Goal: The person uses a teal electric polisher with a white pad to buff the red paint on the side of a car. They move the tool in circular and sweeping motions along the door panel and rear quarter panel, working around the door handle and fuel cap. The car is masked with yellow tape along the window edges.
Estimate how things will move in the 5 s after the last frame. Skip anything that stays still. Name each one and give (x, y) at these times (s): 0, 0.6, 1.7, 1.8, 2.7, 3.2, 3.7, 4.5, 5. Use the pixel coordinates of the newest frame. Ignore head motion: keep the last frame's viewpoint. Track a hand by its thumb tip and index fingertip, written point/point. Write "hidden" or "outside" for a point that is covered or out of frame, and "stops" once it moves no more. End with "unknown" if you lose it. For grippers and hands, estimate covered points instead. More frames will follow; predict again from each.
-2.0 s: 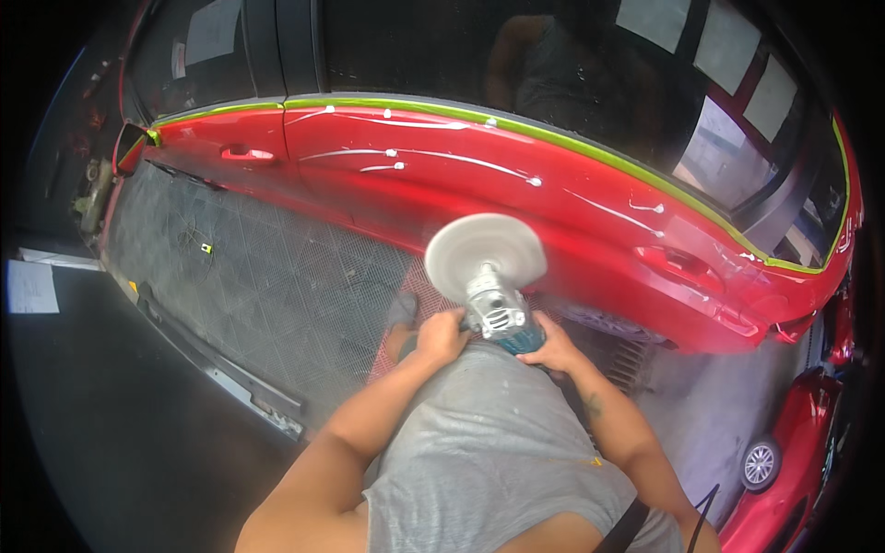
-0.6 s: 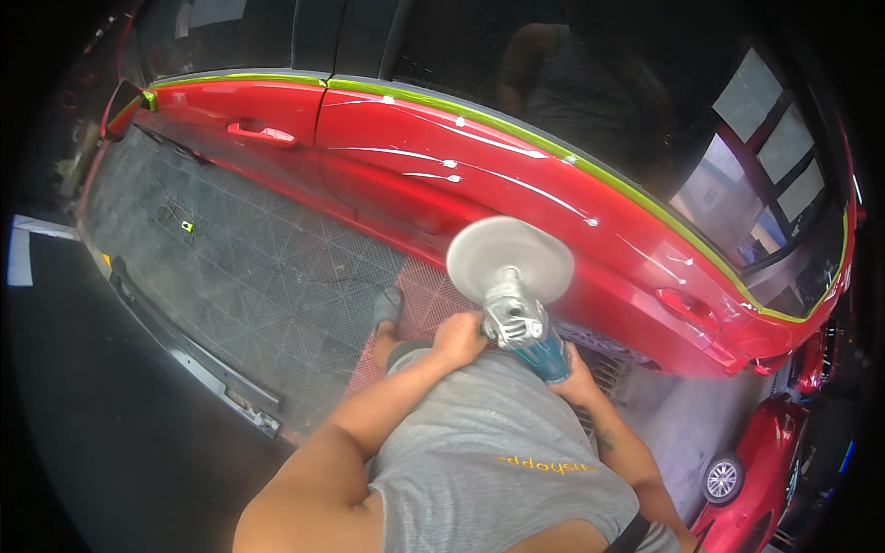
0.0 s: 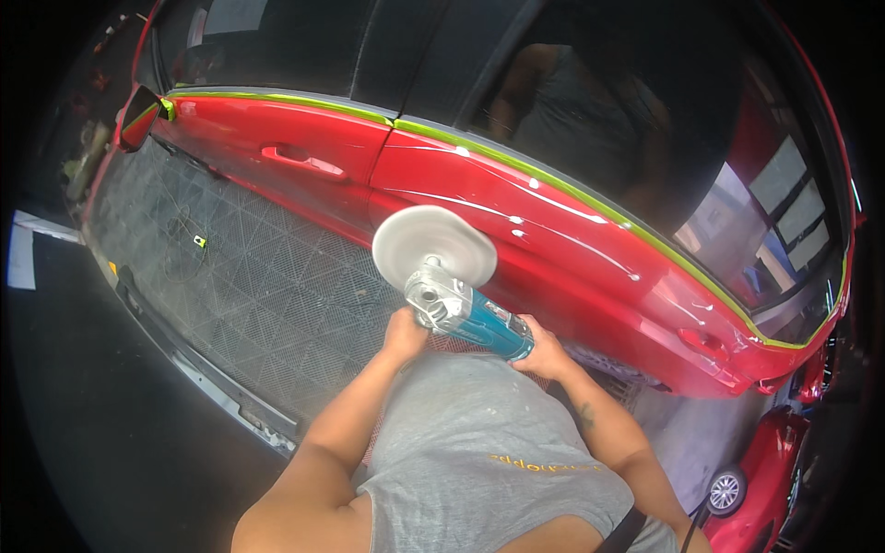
teal electric polisher with white pad: (448, 288) (452, 293) (359, 253) (360, 252) (371, 261) (378, 265) (468, 297) (378, 260) (358, 256)
left hand: (430, 319)/(425, 316) (434, 326)/(435, 320) (343, 282)/(344, 279) (344, 282)/(346, 279) (351, 294)/(351, 289) (362, 296)/(361, 292) (443, 330)/(439, 325) (358, 297)/(358, 291) (343, 290)/(339, 286)
right hand: (510, 362)/(514, 319) (521, 373)/(527, 320) (416, 321)/(425, 261) (418, 322)/(427, 263) (430, 333)/(437, 276) (440, 335)/(444, 277) (521, 378)/(530, 325) (443, 334)/(446, 277) (421, 326)/(427, 267)

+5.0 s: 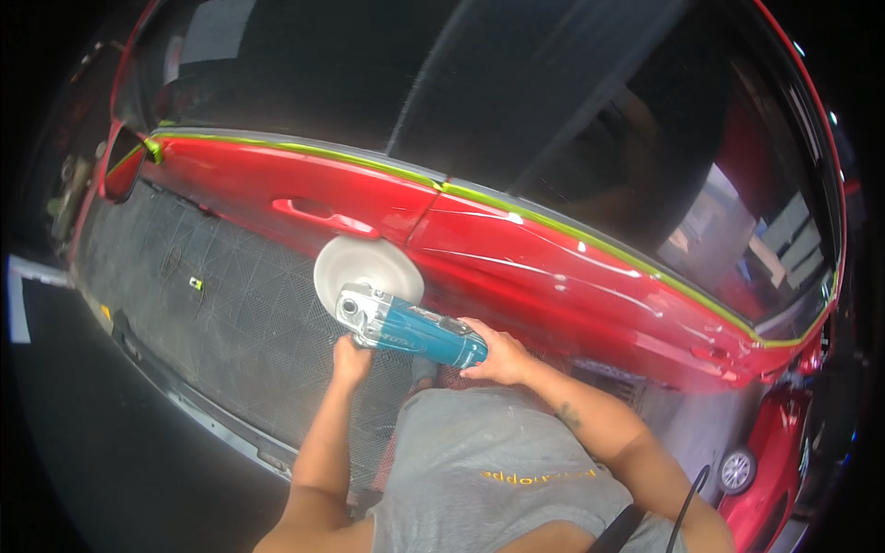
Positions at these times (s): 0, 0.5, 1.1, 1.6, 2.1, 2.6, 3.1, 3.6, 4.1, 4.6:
teal electric polisher with white pad: (390, 310) (501, 345) (555, 351) (464, 326) (541, 353) (490, 330) (428, 312) (515, 343) (450, 320) (383, 300)
left hand: (376, 343)/(369, 338) (488, 382)/(481, 373) (542, 388)/(535, 380) (447, 363)/(443, 352) (527, 390)/(517, 379) (476, 368)/(469, 360) (413, 350)/(413, 344) (502, 383)/(496, 372) (433, 360)/(430, 351) (372, 336)/(369, 331)
right hand: (466, 376)/(464, 318) (562, 407)/(567, 365) (593, 411)/(599, 378) (543, 389)/(544, 344) (593, 412)/(601, 373) (564, 394)/(567, 351) (513, 376)/(514, 328) (579, 407)/(586, 365) (530, 389)/(534, 338) (462, 367)/(471, 311)

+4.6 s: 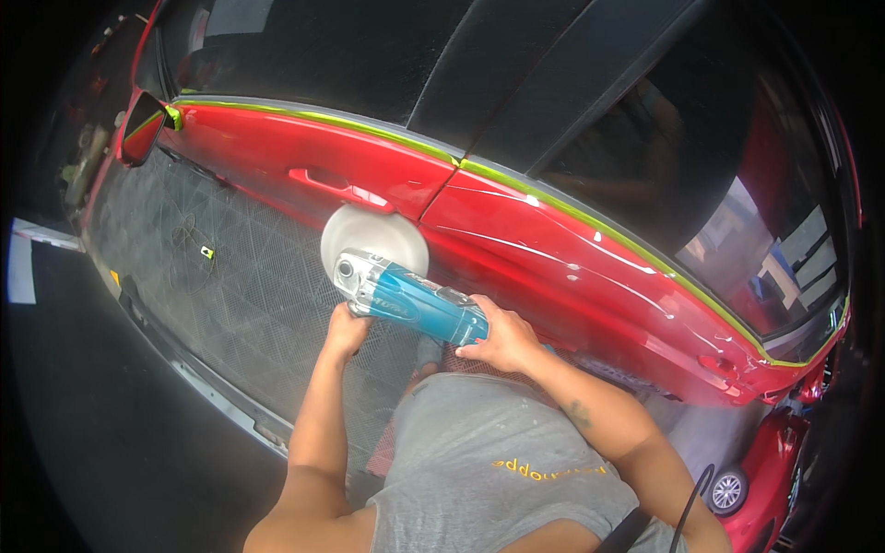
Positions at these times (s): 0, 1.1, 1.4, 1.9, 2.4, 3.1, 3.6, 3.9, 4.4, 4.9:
teal electric polisher with white pad: (390, 281) (436, 300) (514, 337) (497, 331) (384, 283) (512, 340) (623, 379) (613, 372) (551, 346) (614, 377)
left hand: (376, 317)/(374, 312) (418, 336)/(413, 327) (500, 382)/(489, 372) (481, 374)/(472, 362) (365, 318)/(363, 315) (496, 376)/(499, 373) (601, 415)/(591, 410) (599, 410)/(590, 401) (527, 386)/(527, 374) (586, 410)/(583, 404)
right hand: (464, 354)/(477, 298) (510, 377)/(518, 327) (570, 412)/(582, 368) (554, 407)/(562, 363) (460, 357)/(468, 305) (567, 412)/(577, 362) (637, 440)/(647, 411) (624, 431)/(634, 401) (594, 410)/(602, 371) (641, 436)/(649, 407)

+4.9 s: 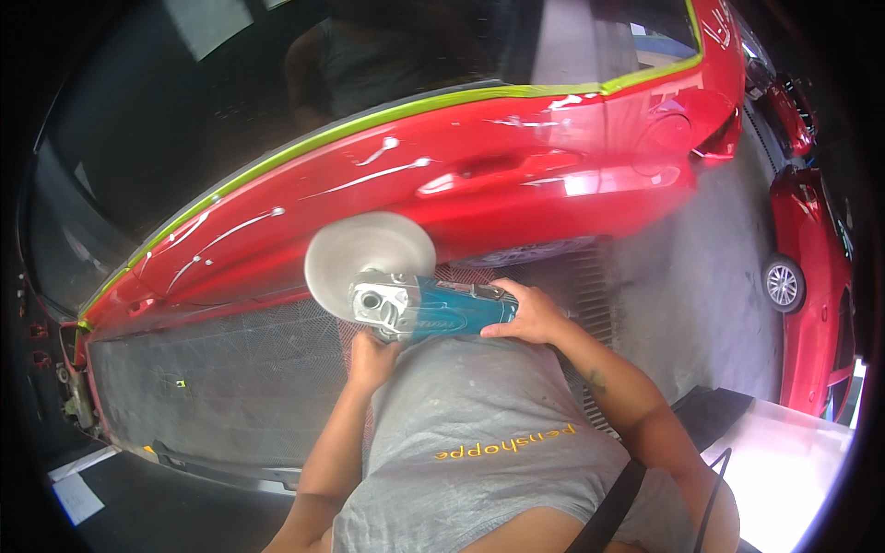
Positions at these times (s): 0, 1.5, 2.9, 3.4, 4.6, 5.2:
teal electric polisher with white pad: (396, 290) (526, 262) (591, 232) (540, 252) (481, 286) (595, 241)
left hand: (398, 342)/(393, 336) (526, 315)/(513, 310) (597, 282)/(584, 273) (547, 293)/(535, 284) (492, 327)/(486, 324) (607, 290)/(596, 286)
right hand: (486, 336)/(492, 289) (606, 319)/(603, 277) (662, 283)/(651, 242) (631, 287)/(618, 242) (580, 305)/(561, 260) (667, 292)/(657, 249)

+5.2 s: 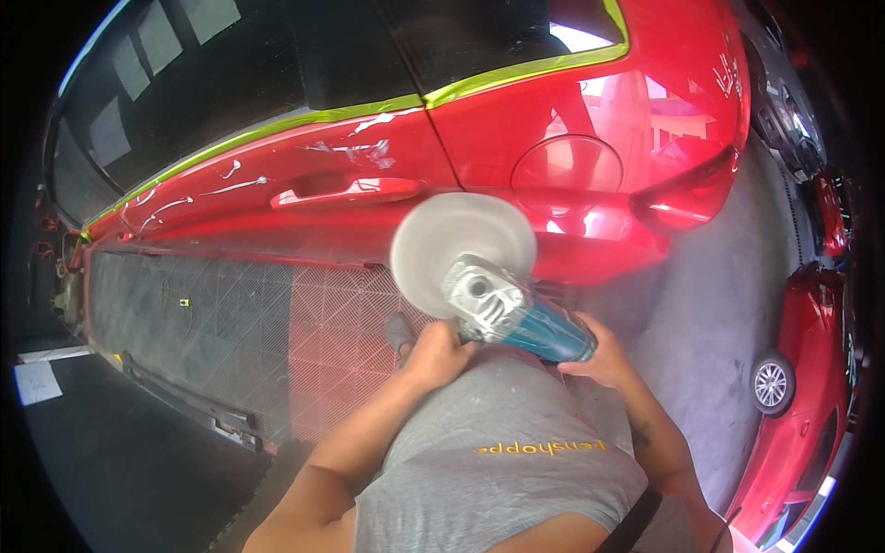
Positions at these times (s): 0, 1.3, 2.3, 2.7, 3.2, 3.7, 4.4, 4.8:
teal electric polisher with white pad: (483, 285) (483, 279) (319, 274) (365, 273) (372, 280) (319, 283) (450, 280) (333, 275)
left hand: (474, 342)/(467, 334) (466, 337)/(457, 327) (320, 313)/(318, 304) (365, 320)/(363, 310) (373, 326)/(371, 314) (322, 318)/(326, 318) (436, 333)/(436, 322) (336, 317)/(334, 309)
right hand: (559, 368)/(572, 314) (556, 371)/(570, 318) (394, 333)/(407, 275) (454, 343)/(464, 280) (456, 345)/(464, 285) (392, 328)/(399, 272) (524, 355)/(533, 302) (424, 338)/(431, 282)

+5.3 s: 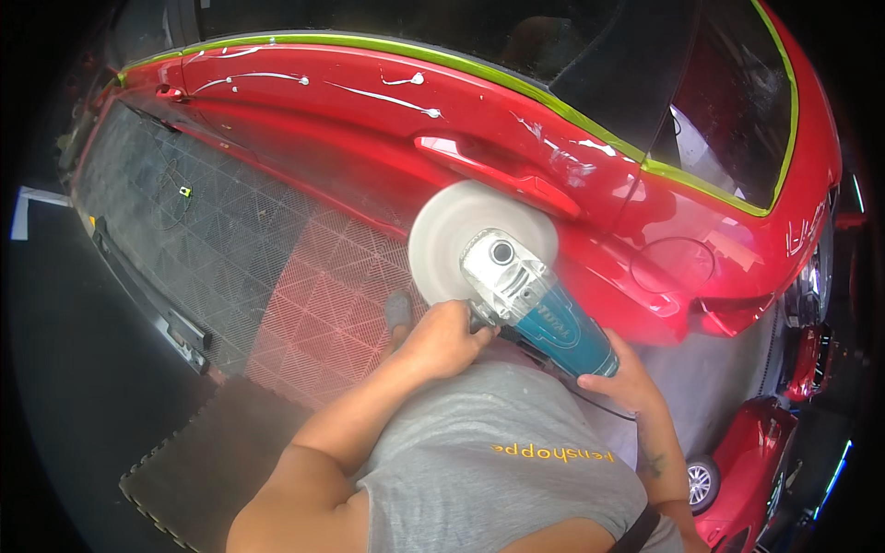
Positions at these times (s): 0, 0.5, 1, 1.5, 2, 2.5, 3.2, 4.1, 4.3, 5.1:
teal electric polisher with white pad: (505, 278) (463, 258) (426, 242) (411, 231) (406, 232) (352, 207) (498, 283) (321, 203) (298, 191) (404, 236)
left hand: (491, 328)/(480, 323) (446, 310)/(429, 307) (411, 288)/(403, 283) (393, 274)/(388, 271) (391, 275)/(386, 275) (334, 247)/(331, 242) (476, 327)/(470, 321) (301, 240)/(305, 230) (281, 224)/(280, 224) (377, 274)/(375, 265)
right hand: (576, 381)/(584, 333) (547, 363)/(550, 317) (501, 339)/(517, 286) (482, 324)/(501, 269) (479, 320)/(495, 266) (422, 292)/(441, 232) (563, 386)/(578, 327) (411, 278)/(412, 226) (383, 262)/(383, 204) (480, 325)/(493, 282)

